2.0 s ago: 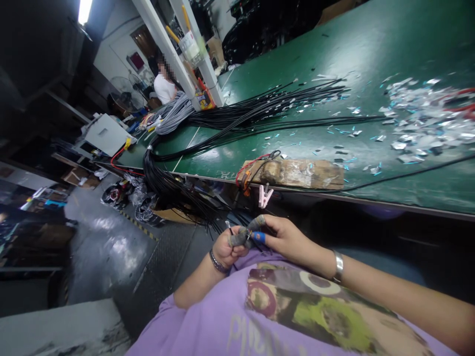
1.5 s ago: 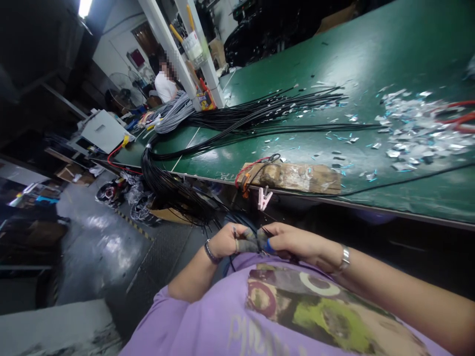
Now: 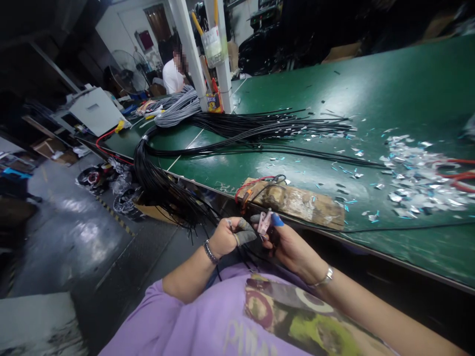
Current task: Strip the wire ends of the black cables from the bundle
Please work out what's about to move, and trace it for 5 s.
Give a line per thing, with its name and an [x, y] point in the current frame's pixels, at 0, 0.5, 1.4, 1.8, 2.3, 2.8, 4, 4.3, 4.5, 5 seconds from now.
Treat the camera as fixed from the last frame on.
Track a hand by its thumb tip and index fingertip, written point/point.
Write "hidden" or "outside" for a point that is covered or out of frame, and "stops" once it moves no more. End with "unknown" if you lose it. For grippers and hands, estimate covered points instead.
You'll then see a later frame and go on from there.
bunch of black cables: [252, 235] [255, 257] [248, 256] [250, 264] [258, 263] [268, 250] stops
left hand: [259, 235]/[250, 237] [261, 255]/[254, 257] [244, 242]/[246, 241] [249, 260]/[246, 247] [267, 259]/[258, 259] [269, 256]/[266, 260] [268, 246]/[266, 251] [263, 249]/[264, 251] [265, 248]/[263, 251] [275, 250]/[262, 254]
right hand: [269, 212]/[260, 229] [271, 238]/[271, 263] [304, 265]/[303, 269] [325, 275]/[324, 276] [291, 270]/[290, 273] [274, 247]/[281, 256] [273, 245]/[282, 258] [272, 246]/[282, 260] [274, 247]/[283, 260] [289, 259]/[272, 251]

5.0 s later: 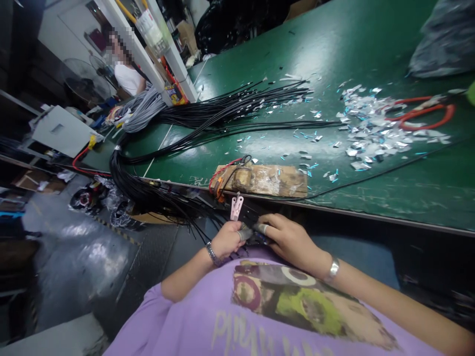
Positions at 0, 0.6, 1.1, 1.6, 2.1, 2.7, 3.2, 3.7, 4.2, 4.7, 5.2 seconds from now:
bunch of black cables: [250, 233] [259, 244] [251, 240] [251, 240] [250, 237] stops
left hand: [256, 230]/[246, 237] [266, 252]/[254, 253] [251, 228]/[243, 235] [243, 233]/[241, 236] [238, 238]/[240, 238] [237, 239]/[239, 240] [249, 230]/[243, 238] [249, 232]/[240, 240] [249, 232]/[245, 240] [251, 233]/[245, 236] [250, 238]/[244, 243]
right hand: [270, 235]/[254, 232] [261, 219]/[271, 227] [261, 249]/[267, 252] [262, 242]/[263, 253] [274, 239]/[267, 237] [275, 239]/[268, 239] [259, 228]/[265, 235] [243, 230]/[250, 232] [248, 233]/[257, 235] [245, 232]/[254, 234] [253, 237]/[259, 237]

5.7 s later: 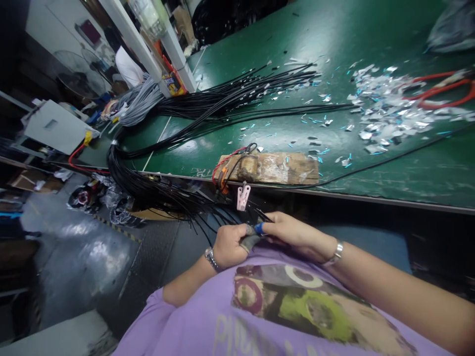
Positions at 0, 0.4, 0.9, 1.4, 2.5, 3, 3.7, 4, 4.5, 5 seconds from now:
left hand: [262, 239]/[252, 243] [256, 229]/[245, 235] [257, 234]/[247, 238] [253, 234]/[249, 240] [247, 236]/[242, 244] [254, 233]/[246, 235] [244, 232]/[245, 235] [244, 241]/[245, 241] [255, 242]/[246, 243] [260, 250]/[247, 248]
right hand: [255, 230]/[266, 234] [252, 234]/[250, 225] [254, 233]/[259, 232] [263, 218]/[261, 224] [269, 229]/[274, 233] [269, 233]/[273, 233] [277, 234]/[266, 230] [271, 239]/[258, 237] [258, 226]/[256, 226] [255, 235]/[254, 233]

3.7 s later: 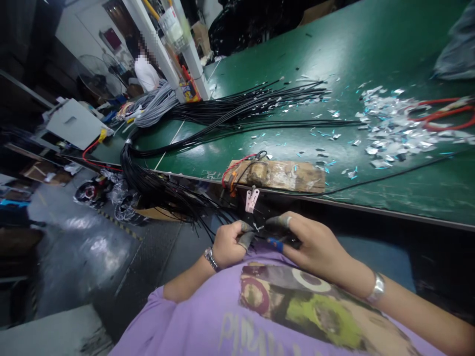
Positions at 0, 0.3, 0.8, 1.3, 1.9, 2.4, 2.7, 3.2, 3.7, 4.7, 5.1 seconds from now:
bunch of black cables: [258, 234] [257, 240] [257, 237] [255, 239] [252, 237] [245, 237] [247, 244] [248, 235] [246, 234] [243, 217] [245, 217]
left hand: [250, 234]/[251, 237] [249, 243]/[251, 243] [261, 243]/[251, 244] [266, 251]/[252, 249] [260, 241]/[246, 239] [243, 235]/[239, 238] [251, 247]/[241, 249] [247, 242]/[241, 242] [252, 245]/[246, 246] [248, 217]/[243, 221] [249, 218]/[245, 221]
right hand: [283, 238]/[272, 232] [276, 242]/[264, 239] [265, 228]/[262, 228] [261, 237]/[260, 236] [271, 239]/[258, 236] [260, 239]/[242, 227] [271, 248]/[256, 254] [259, 214]/[275, 228] [245, 228]/[262, 236] [249, 189]/[258, 206] [252, 189]/[252, 205]

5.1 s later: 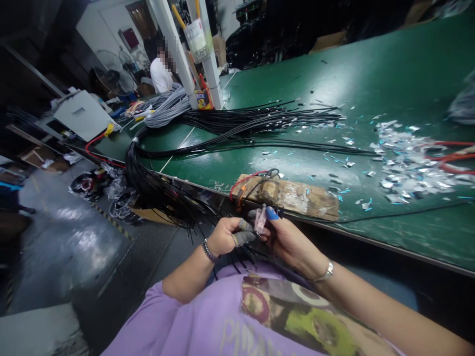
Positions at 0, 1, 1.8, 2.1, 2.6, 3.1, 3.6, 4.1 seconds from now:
bunch of black cables: [252, 235] [248, 251] [251, 249] [252, 247] [252, 247] [252, 248] [250, 249] [257, 256]
left hand: [259, 238]/[251, 238] [252, 233]/[243, 239] [243, 243]/[244, 243] [243, 243]/[245, 242] [242, 241]/[243, 246] [254, 239]/[245, 245] [245, 245]/[239, 242] [264, 259]/[251, 263]
right hand: [264, 207]/[260, 223] [253, 268]/[260, 270] [258, 253]/[261, 257] [256, 251]/[262, 258] [253, 250]/[258, 256] [255, 249]/[256, 257] [255, 253]/[257, 261] [258, 247]/[263, 251]

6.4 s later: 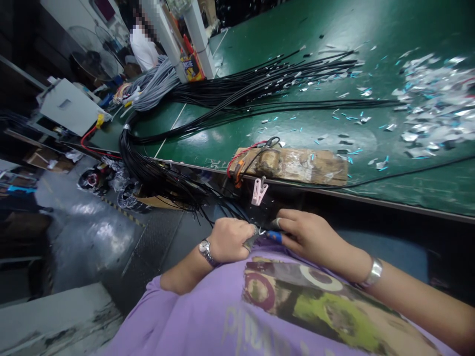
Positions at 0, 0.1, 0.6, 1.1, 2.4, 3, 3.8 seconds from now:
bunch of black cables: [260, 234] [260, 234] [259, 233] [261, 236] [259, 232] [255, 226] [256, 223]
left hand: [246, 242]/[249, 242] [246, 241]/[248, 244] [250, 235]/[249, 240] [269, 239]/[255, 240] [258, 233]/[255, 236] [255, 220]/[247, 226] [257, 223]/[252, 228]
right hand: [277, 229]/[282, 237] [277, 229]/[281, 237] [274, 226]/[280, 235] [271, 234]/[281, 238] [275, 234]/[262, 230] [268, 215]/[266, 219] [259, 219]/[265, 226]

